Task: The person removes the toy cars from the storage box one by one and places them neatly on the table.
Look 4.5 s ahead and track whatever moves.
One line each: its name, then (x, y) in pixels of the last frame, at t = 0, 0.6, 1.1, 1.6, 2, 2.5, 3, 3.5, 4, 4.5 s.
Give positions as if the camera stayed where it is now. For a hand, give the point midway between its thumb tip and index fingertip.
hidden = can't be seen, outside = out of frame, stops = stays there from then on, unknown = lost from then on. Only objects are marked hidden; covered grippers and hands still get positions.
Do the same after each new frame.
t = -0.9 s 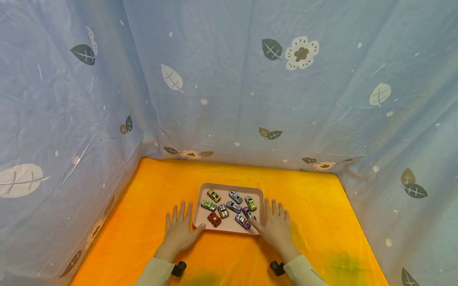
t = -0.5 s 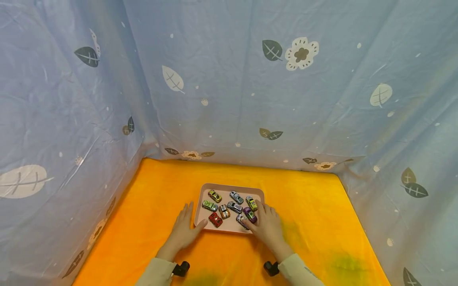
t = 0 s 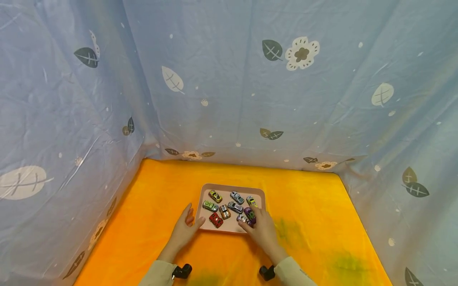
white and purple toy car: (243, 220) (244, 220) (244, 220) (243, 219) (244, 221) (245, 220) (253, 212) (271, 204) (280, 203) (283, 202)
right hand: (246, 215) (242, 217) (242, 219) (242, 219) (242, 220) (243, 220) (251, 212) (269, 203) (279, 202) (282, 201)

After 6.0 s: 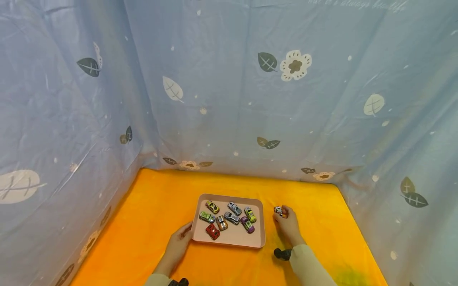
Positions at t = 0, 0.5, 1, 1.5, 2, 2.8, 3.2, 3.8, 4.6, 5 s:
right hand: (280, 210) (283, 209) (283, 209) (284, 210) (283, 208) (250, 221) stops

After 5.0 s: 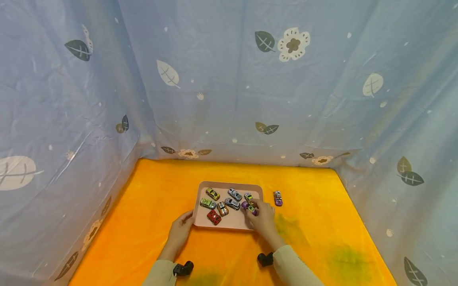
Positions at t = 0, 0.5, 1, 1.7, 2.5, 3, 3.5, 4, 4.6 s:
purple toy car with green roof: (250, 208) (261, 201) (278, 198) (291, 196) (287, 197) stops
right hand: (249, 207) (262, 201) (278, 197) (294, 197) (291, 199) (290, 198) (290, 198) (291, 198) (283, 195)

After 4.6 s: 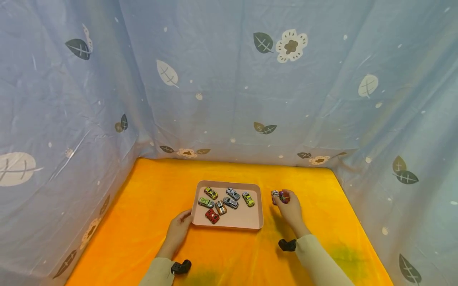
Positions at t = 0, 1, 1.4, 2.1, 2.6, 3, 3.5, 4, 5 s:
lime green and silver toy car: (248, 199) (248, 199) (249, 200) (248, 200) (247, 198) (251, 192) (263, 192) (276, 192) (293, 195)
right hand: (280, 194) (250, 198) (249, 201) (249, 203) (249, 201) (251, 196) (265, 194) (277, 193) (295, 197)

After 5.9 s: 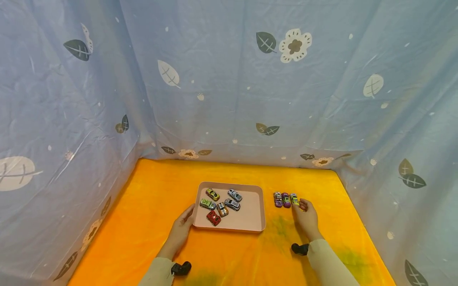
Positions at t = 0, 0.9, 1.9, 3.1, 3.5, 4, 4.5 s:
right hand: (299, 202) (298, 202) (288, 195) (238, 198) (237, 201) (237, 204) (236, 206)

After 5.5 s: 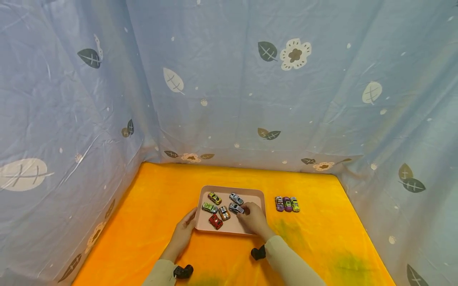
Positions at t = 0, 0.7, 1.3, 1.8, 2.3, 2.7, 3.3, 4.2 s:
silver toy car with dark windows: (237, 209) (250, 199) (268, 196) (284, 197) (297, 198) (306, 203) (304, 204) (302, 204)
right hand: (240, 213) (252, 204) (271, 201) (287, 202) (301, 203) (309, 208) stops

